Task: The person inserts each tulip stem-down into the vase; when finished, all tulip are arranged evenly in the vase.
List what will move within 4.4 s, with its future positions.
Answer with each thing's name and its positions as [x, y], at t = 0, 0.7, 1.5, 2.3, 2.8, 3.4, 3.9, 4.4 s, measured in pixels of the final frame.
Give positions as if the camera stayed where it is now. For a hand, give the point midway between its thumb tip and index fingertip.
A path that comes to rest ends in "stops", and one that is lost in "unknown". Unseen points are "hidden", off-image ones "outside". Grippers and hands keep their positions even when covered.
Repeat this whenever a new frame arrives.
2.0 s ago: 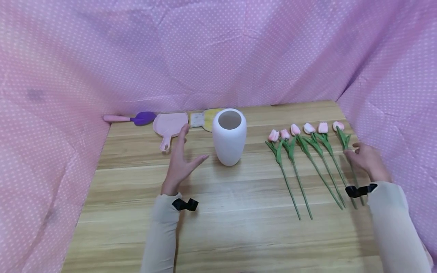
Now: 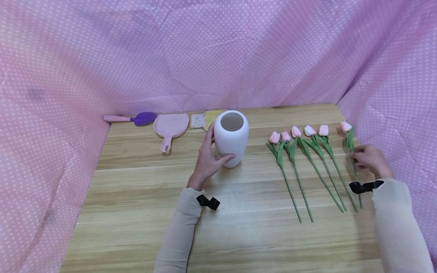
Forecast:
pink tulip: [352, 153] [346, 151] [337, 146] [340, 131] [342, 120] [331, 98] [313, 87] [293, 86]
right hand: [354, 154] [346, 150] [341, 144] unknown

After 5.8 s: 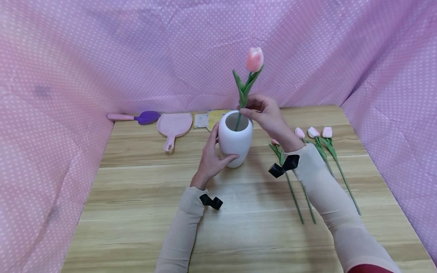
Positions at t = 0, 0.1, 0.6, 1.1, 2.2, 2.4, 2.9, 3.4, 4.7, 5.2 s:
pink tulip: [243, 100] [240, 100] [229, 123] stops
right hand: [239, 106] [238, 107] [235, 112] [251, 106] [346, 122] [352, 128] [353, 143] [341, 154] [342, 159] unknown

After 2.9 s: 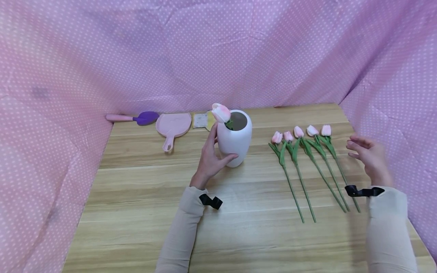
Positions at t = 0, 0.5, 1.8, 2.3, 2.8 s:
pink tulip: [335, 155] [335, 155] [337, 156] [342, 158] [348, 160]
right hand: [352, 141] [340, 152] [341, 157] unknown

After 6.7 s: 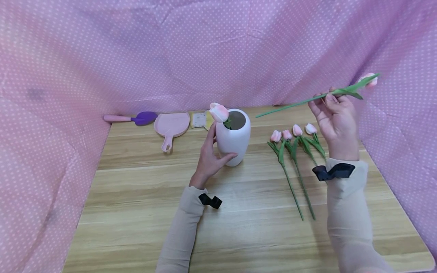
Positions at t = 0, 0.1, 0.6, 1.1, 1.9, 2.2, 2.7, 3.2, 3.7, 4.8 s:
pink tulip: [330, 94] [327, 91] [315, 86] [311, 89] [284, 85] [273, 83] [255, 84] [232, 107] [231, 114] [231, 114]
right hand: [330, 92] [326, 90] [314, 84] [306, 84] [277, 83] [266, 84] [249, 91] [240, 105] [252, 106] [326, 122]

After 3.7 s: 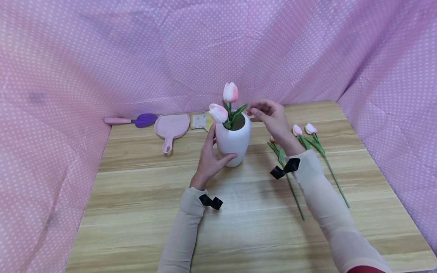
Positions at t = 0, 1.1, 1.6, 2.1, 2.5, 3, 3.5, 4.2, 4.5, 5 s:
pink tulip: [324, 154] [324, 154] [324, 154] [324, 154] [324, 154] [326, 156] [332, 155] [337, 156] [338, 156] [342, 152]
right hand: [251, 107] [325, 122] [335, 139] [326, 150] [324, 155] [327, 158] [329, 159] [335, 156] [339, 155] [344, 154]

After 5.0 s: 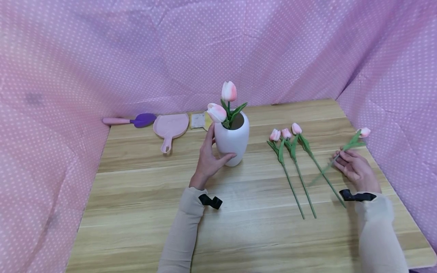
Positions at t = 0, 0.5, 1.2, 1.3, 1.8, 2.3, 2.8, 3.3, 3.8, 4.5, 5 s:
pink tulip: [342, 151] [342, 150] [343, 139] [343, 137] [346, 123] [340, 110] [325, 99] [311, 92] [296, 90] [278, 101] [254, 108]
right hand: [343, 152] [345, 150] [345, 138] [346, 136] [348, 123] [343, 110] [326, 96] [309, 89] [290, 88] [264, 104] [253, 117]

